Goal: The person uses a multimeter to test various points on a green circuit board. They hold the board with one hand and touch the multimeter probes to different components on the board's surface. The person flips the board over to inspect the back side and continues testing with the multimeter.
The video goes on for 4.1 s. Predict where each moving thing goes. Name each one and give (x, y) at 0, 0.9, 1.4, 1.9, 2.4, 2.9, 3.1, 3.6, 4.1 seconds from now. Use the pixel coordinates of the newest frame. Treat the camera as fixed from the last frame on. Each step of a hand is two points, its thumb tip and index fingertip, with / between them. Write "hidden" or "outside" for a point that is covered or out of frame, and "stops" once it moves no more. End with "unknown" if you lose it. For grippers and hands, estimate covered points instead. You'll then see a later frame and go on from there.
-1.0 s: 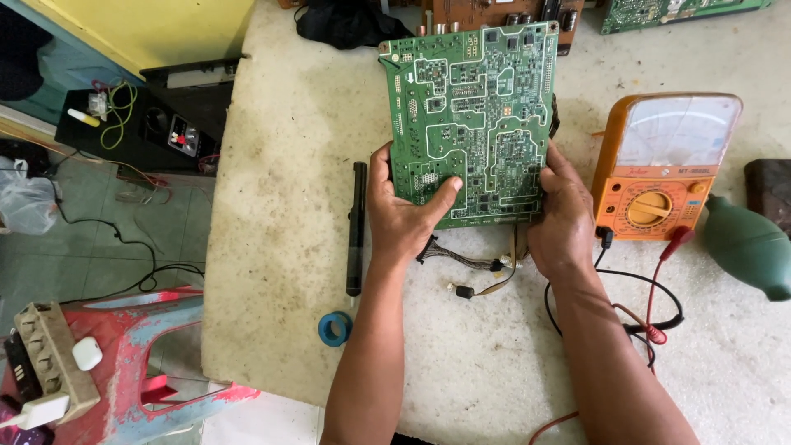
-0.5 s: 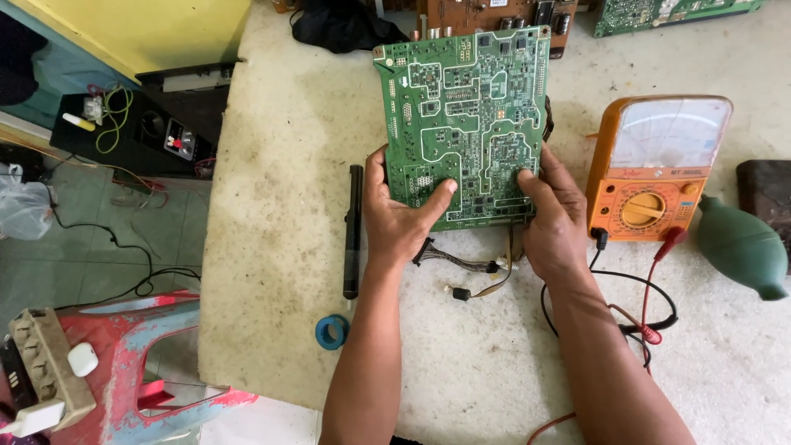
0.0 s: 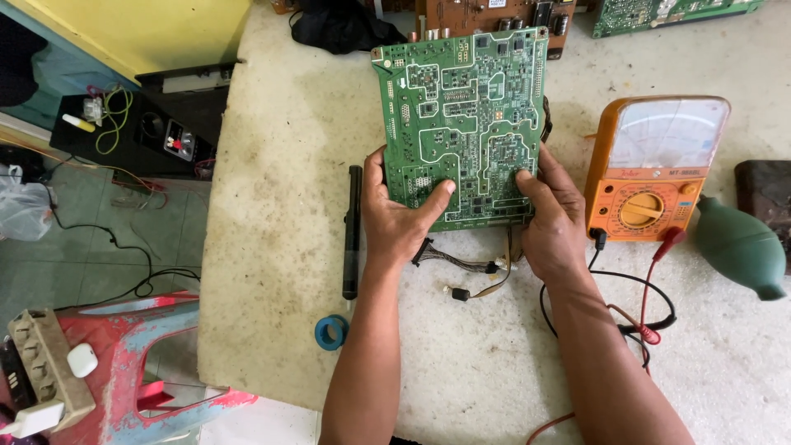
green circuit board with attached wires: (462, 130) (462, 130) (460, 152) (454, 157) (467, 226) (468, 234) stops
red multimeter probe: (649, 334) (649, 334) (649, 334) (649, 334) (649, 334) (649, 334) (649, 334) (769, 378) outside
black multimeter probe: (630, 329) (630, 329) (630, 329) (630, 329) (630, 329) (630, 329) (630, 329) (698, 372) outside
left hand: (452, 186)/(402, 141) (449, 184)/(401, 140) (389, 166)/(395, 148) (386, 179)/(391, 159) (412, 257)/(410, 239) (438, 357)/(429, 330) (515, 424)/(521, 403) outside/(517, 439) outside
right hand: (519, 172)/(534, 136) (517, 172)/(532, 135) (532, 174)/(527, 136) (529, 185)/(528, 145) (529, 264)/(539, 221) outside (686, 432)/(752, 388) (734, 370)/(721, 371) outside

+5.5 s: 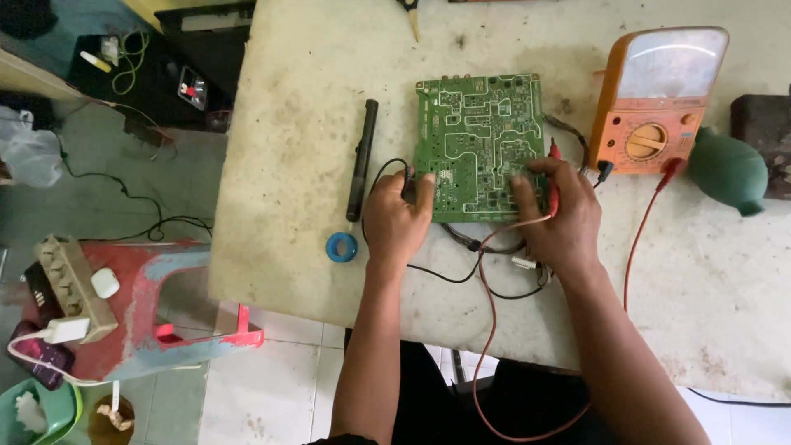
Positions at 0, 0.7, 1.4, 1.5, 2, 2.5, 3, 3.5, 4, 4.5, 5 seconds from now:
red multimeter probe: (554, 180) (594, 190) (615, 198) (614, 198) (613, 199) (612, 199) (612, 195) (586, 202) (640, 243) (622, 248) (611, 240)
black multimeter probe: (405, 188) (396, 111) (369, 110) (369, 108) (383, 89) (387, 89) (390, 88) (397, 88) stops
left hand: (431, 180)/(422, 188) (381, 110)/(392, 100) (385, 109)/(358, 105) (386, 110)/(361, 103) (393, 90)/(382, 78) (397, 91)/(389, 79) (400, 89)/(394, 79) (403, 89)/(400, 83) (407, 93)/(407, 87) stops
right hand: (514, 182)/(531, 168) (573, 180)/(582, 173) (590, 197)/(606, 179) (590, 197)/(605, 179) (588, 197)/(602, 178) (587, 192)/(601, 178) (585, 188)/(601, 175) (563, 178)/(576, 175) (603, 224)/(645, 216) (583, 232)/(610, 240) (574, 230)/(599, 233)

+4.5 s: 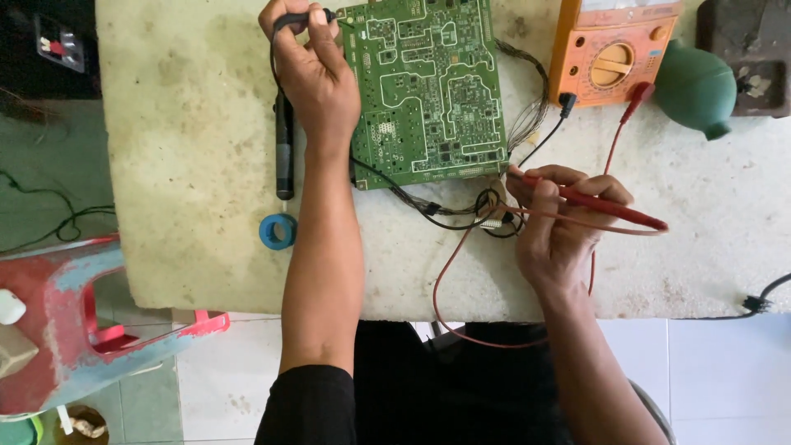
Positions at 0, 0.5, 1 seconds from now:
red multimeter probe: (591, 201) (578, 192) (553, 194)
right hand: (546, 184)/(577, 191) (536, 182)/(564, 184) (526, 177)/(533, 173)

